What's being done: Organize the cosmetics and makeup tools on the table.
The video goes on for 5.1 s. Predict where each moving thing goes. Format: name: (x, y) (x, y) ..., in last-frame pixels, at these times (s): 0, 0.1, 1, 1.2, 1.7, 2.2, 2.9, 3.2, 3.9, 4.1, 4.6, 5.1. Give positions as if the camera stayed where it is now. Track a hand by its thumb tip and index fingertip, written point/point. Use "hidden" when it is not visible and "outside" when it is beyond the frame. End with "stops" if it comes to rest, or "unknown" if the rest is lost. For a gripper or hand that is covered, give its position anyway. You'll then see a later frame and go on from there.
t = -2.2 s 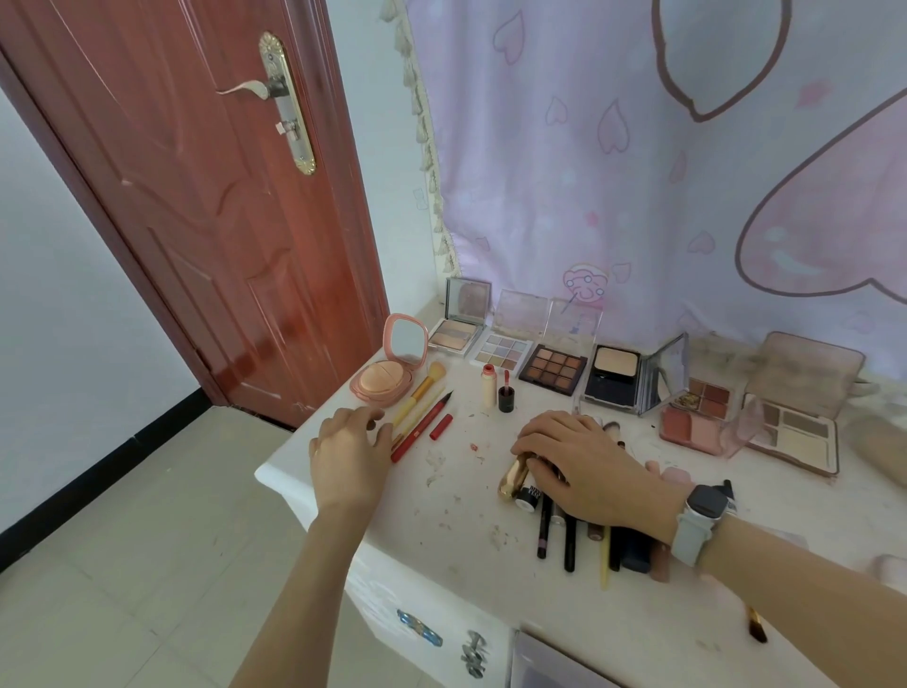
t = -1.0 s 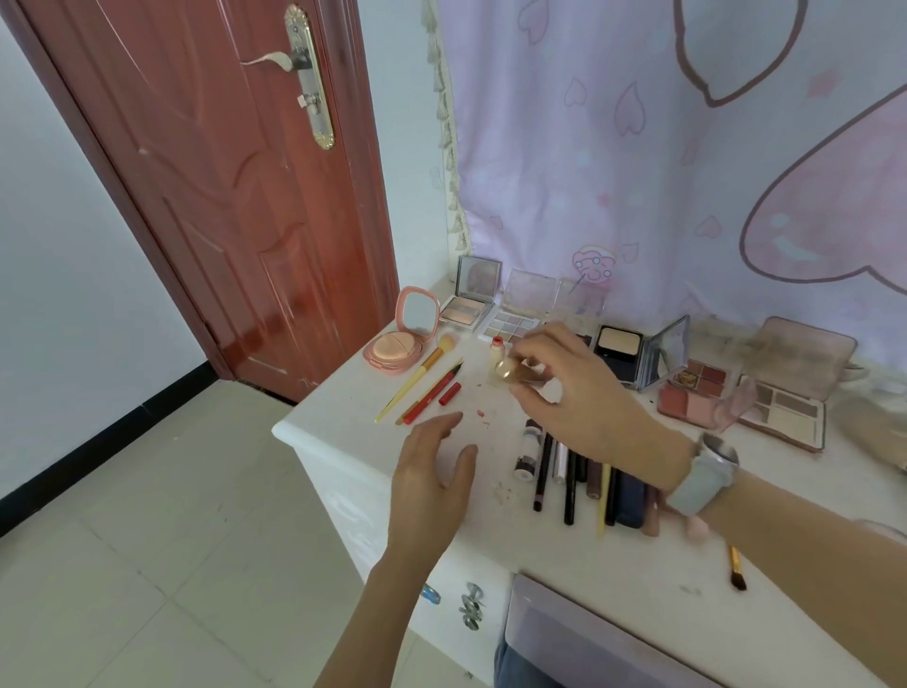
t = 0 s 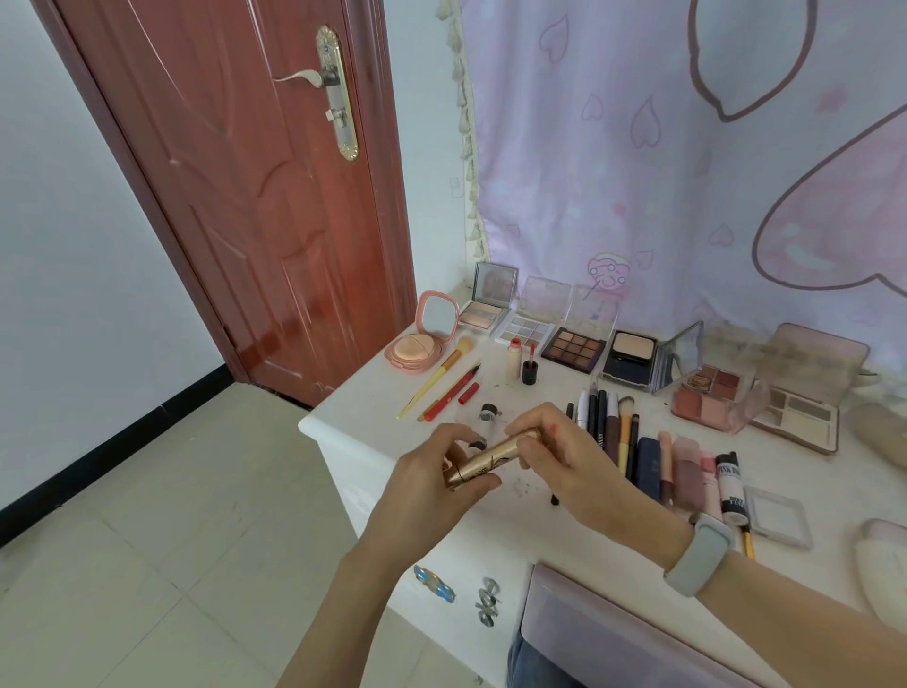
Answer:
gold mascara tube: (490, 458) (485, 452) (494, 449) (492, 445) (505, 424) (433, 427) (419, 423) (400, 400) (474, 403) stops
gold mascara cap with wand: hidden hidden hidden hidden hidden hidden (518, 403) (584, 355) (538, 398) (522, 405) (501, 408) (489, 414)
left hand: (497, 474)/(488, 445) (475, 465)/(466, 438) (457, 437)/(453, 460) (460, 451)/(461, 450) (485, 456)/(496, 452) (468, 431)/(468, 416) (413, 408)/(417, 431) (405, 417)/(392, 424) (468, 430)/(449, 427) (453, 432)/(449, 420) (447, 431)/(451, 426) (456, 430)/(457, 422)
right hand: (515, 436)/(503, 434) (525, 428)/(512, 428) (531, 431)/(519, 436) (537, 427)/(523, 431) (524, 401)/(511, 386) (496, 402)/(482, 424) (545, 395)/(534, 391) (604, 359)/(606, 356) (548, 415)/(562, 418) (529, 418)/(540, 421) (509, 416)/(524, 420) (493, 427)/(505, 406)

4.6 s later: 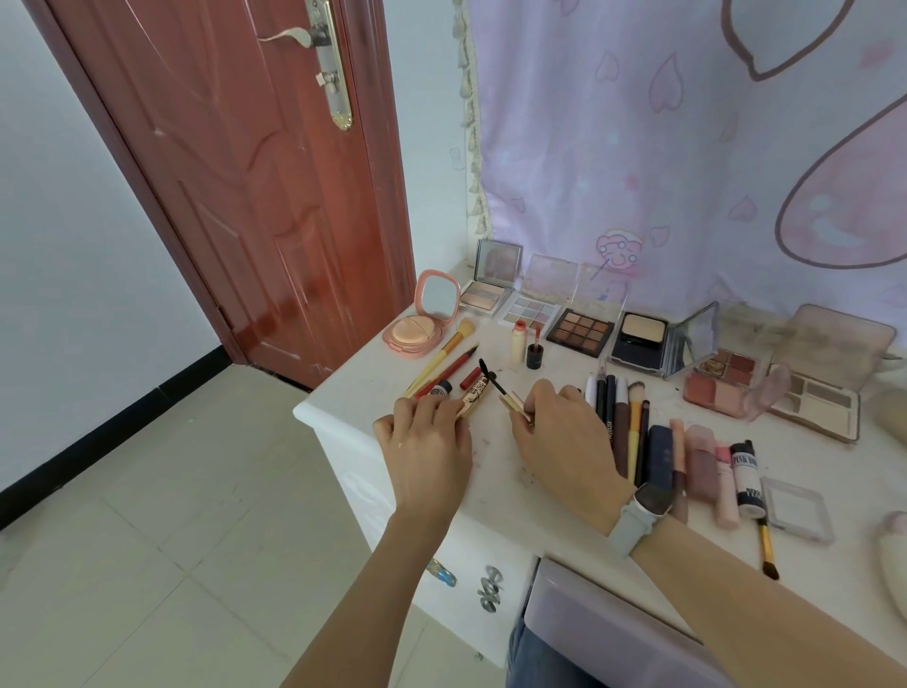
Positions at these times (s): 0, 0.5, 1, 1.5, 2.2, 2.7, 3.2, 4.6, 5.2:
gold mascara cap with wand: (509, 399) (497, 404) (495, 406) (492, 409) (496, 397) stops
small pale lip tint bottle with black label: (441, 389) (441, 389) (441, 389) (430, 408) (486, 408) (563, 420) (572, 443) (547, 346) (557, 358)
black lip tint cap with applicator: hidden hidden hidden hidden hidden hidden (600, 421) (596, 339) (569, 356)
left hand: (449, 419)/(453, 413) (458, 417)/(459, 409) (460, 416)/(458, 408) (422, 428)/(413, 405) (460, 412)/(456, 391) (495, 398)/(514, 439) (587, 438)/(574, 399) (547, 346)/(538, 333) (558, 350)/(546, 349)
right hand: (514, 403)/(529, 407) (497, 415)/(509, 392) (500, 415)/(502, 390) (484, 423)/(496, 388) (511, 365)/(499, 383) (557, 388)/(554, 397) (595, 403)/(587, 399) (585, 341)/(586, 337) (566, 354)/(565, 338)

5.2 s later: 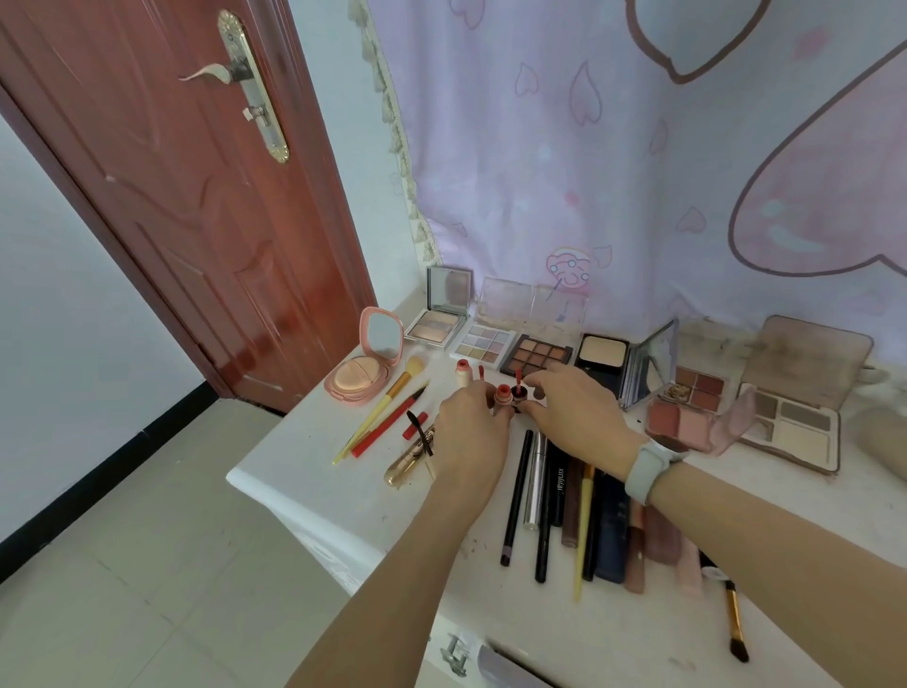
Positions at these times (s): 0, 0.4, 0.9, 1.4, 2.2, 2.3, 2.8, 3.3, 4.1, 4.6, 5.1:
slim black eyeliner pen: (517, 498) (517, 498) (520, 458) (520, 449) (531, 493) (528, 493) (508, 492) (488, 502) (453, 497) (481, 500) (508, 498)
slim black eyeliner cap: hidden hidden hidden hidden hidden hidden hidden hidden (529, 551) (510, 563) (510, 563)
left hand: (503, 390)/(493, 387) (506, 434)/(493, 411) (507, 486)/(502, 486) (500, 494)/(505, 484) (505, 533)/(519, 524) (503, 532)/(517, 521) (490, 529)/(511, 513) (470, 527)/(483, 515) (436, 522)/(440, 515) (476, 504)/(462, 475) (519, 543)/(514, 503)
right hand: (516, 391)/(517, 371) (571, 400)/(562, 374) (580, 425)/(565, 401) (577, 410)/(568, 394) (561, 474)/(543, 489) (559, 476)/(542, 490) (523, 483)/(490, 456) (499, 494)/(463, 496) (548, 523)/(552, 532) (532, 546)/(519, 532) (523, 489)/(514, 465)

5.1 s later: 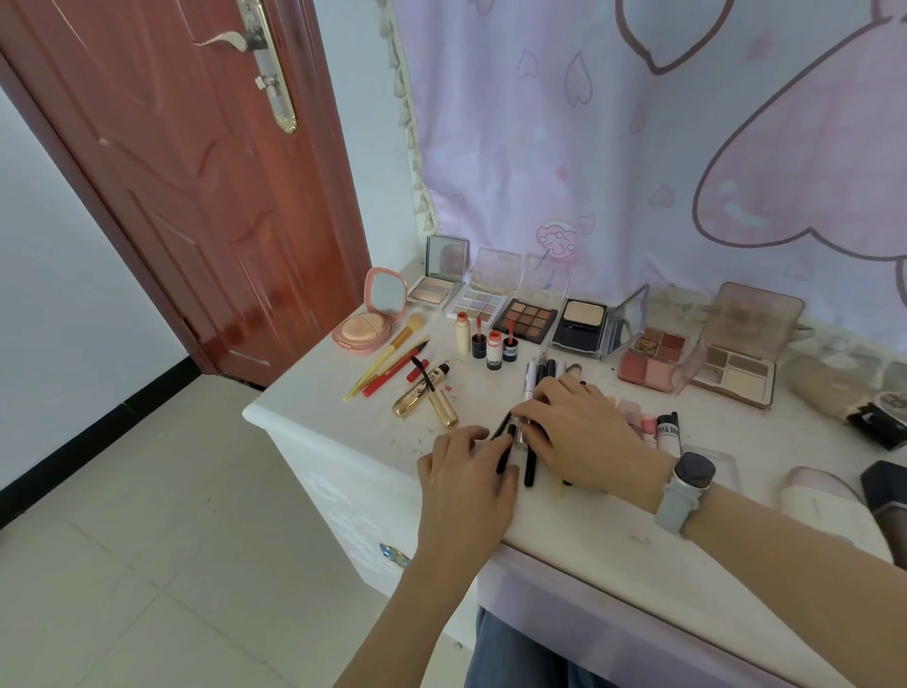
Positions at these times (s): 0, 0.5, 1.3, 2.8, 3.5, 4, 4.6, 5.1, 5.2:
slim black eyeliner pen: (500, 428) (522, 425) stops
silver mascara tube: (530, 379) (543, 378) (597, 391) (598, 380) (604, 377) (569, 402) (606, 396) (618, 336) (625, 332)
silver mascara cap with wand: hidden hidden hidden hidden hidden hidden (525, 425) (518, 368) (532, 360)
long black eyebrow pencil: (533, 451) (557, 429) (607, 459) (613, 455) stops
left hand: (511, 457)/(507, 427) (495, 450)/(502, 426) (500, 441)/(504, 414) (518, 395)/(514, 384) (506, 364)/(514, 411) (528, 421)/(527, 399) (511, 423)/(517, 443) (520, 366)/(517, 357) (535, 354)/(526, 341)
right hand: (515, 415)/(506, 400) (526, 418)/(533, 411) (576, 417)/(579, 409) (615, 348)/(612, 345) (600, 344)/(596, 357) (584, 382)/(558, 382) (611, 386)/(592, 382) (608, 356)/(604, 352) (603, 349)/(606, 349)

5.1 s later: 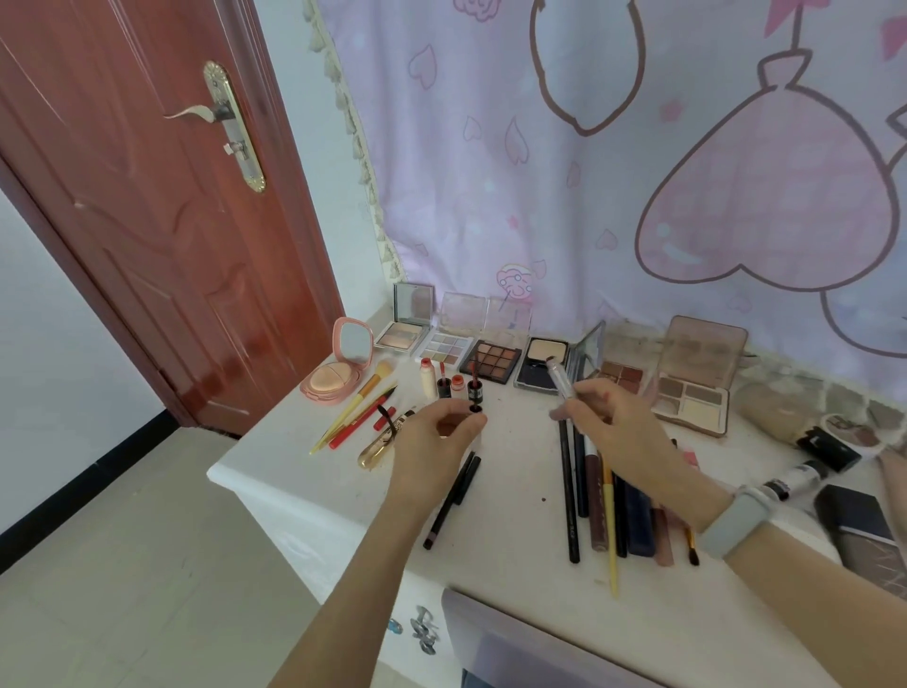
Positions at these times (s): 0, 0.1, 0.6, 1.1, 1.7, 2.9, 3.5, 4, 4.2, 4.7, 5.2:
silver mascara tube: (561, 380) (568, 376) (541, 392) stops
silver mascara cap with wand: (476, 413) (491, 404) (517, 391) stops
long black eyebrow pencil: (568, 489) (568, 489) (568, 489) (568, 489) (568, 489) (533, 495) (432, 578) (421, 571) (442, 524) (489, 514) (480, 474)
clear pencil cap: hidden hidden hidden hidden (562, 414) (594, 431) (517, 482) (570, 434) (553, 443) (514, 462) (477, 480)
left hand: (478, 411)/(476, 401) (494, 398)/(486, 385) (521, 389)/(516, 378) (525, 395)/(520, 376) (556, 454)/(543, 456) (487, 528)/(486, 520) (512, 495)/(508, 511) (435, 494)/(461, 468) (439, 454)/(453, 443) (508, 448)/(497, 432) (478, 499)/(481, 472)
right hand: (562, 396)/(558, 393) (557, 389)/(559, 390) (538, 392)/(537, 395) (539, 397)/(539, 395) (565, 404)/(563, 387) (593, 398)/(586, 409) (526, 452)/(512, 459) (577, 411)/(561, 430) (537, 498)/(509, 508) (535, 505)/(523, 499) (521, 522)/(504, 492)

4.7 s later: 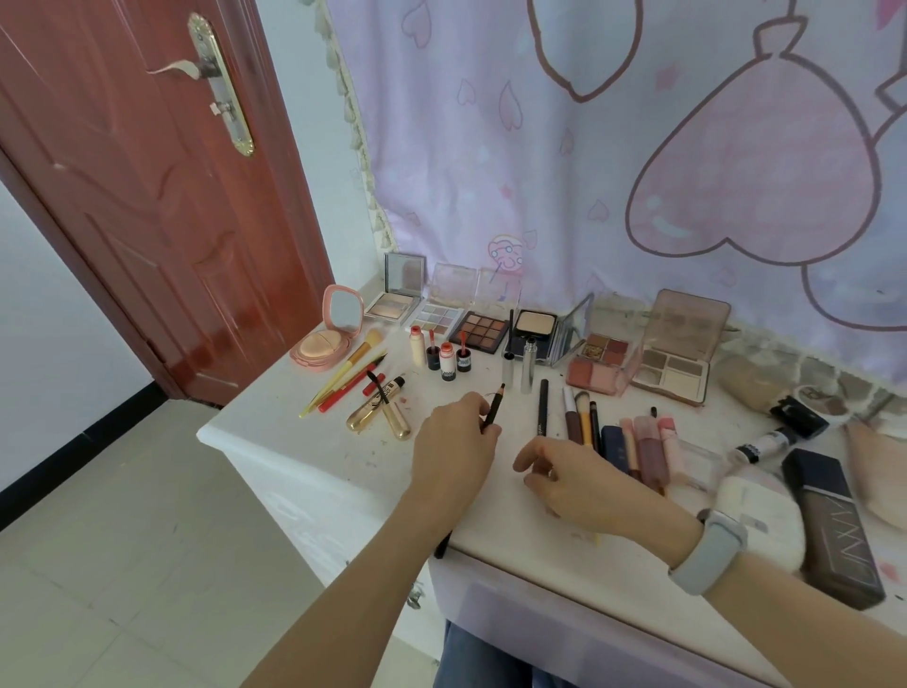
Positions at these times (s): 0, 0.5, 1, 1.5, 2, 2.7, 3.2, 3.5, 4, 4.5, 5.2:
long black eyebrow pencil: (472, 465) (464, 425) (452, 410) (438, 428) (437, 446) stops
clear pencil cap: (499, 423) (463, 440) (463, 440) (463, 440) (463, 440) (463, 440) (463, 440) (463, 440) (463, 440) hidden hidden
black eyebrow pen: (543, 407) (543, 407) (543, 407) (543, 407) (528, 409) (599, 378) (526, 461) (509, 446) (501, 444) hidden hidden
short black eyebrow pen cap: hidden hidden hidden hidden hidden hidden hidden hidden (417, 465) (472, 436) (486, 436)
left hand: (494, 412)/(484, 397) (463, 459)/(467, 435) (429, 463)/(450, 436) (417, 472)/(429, 456) (424, 475)/(432, 460) (568, 408)/(561, 377) (534, 447)/(540, 445) (518, 457)/(521, 433) (418, 468)/(423, 416) (480, 433)/(468, 441) (499, 428)/(476, 414)
right hand: (518, 465)/(507, 461) (504, 480)/(489, 453) (486, 477)/(463, 435) (482, 466)/(457, 435) (532, 444)/(540, 446) (630, 338)/(622, 350) (546, 411)/(543, 424) (544, 392)/(537, 399) (514, 462)/(520, 459) (523, 444)/(517, 439) (549, 430)/(549, 416)

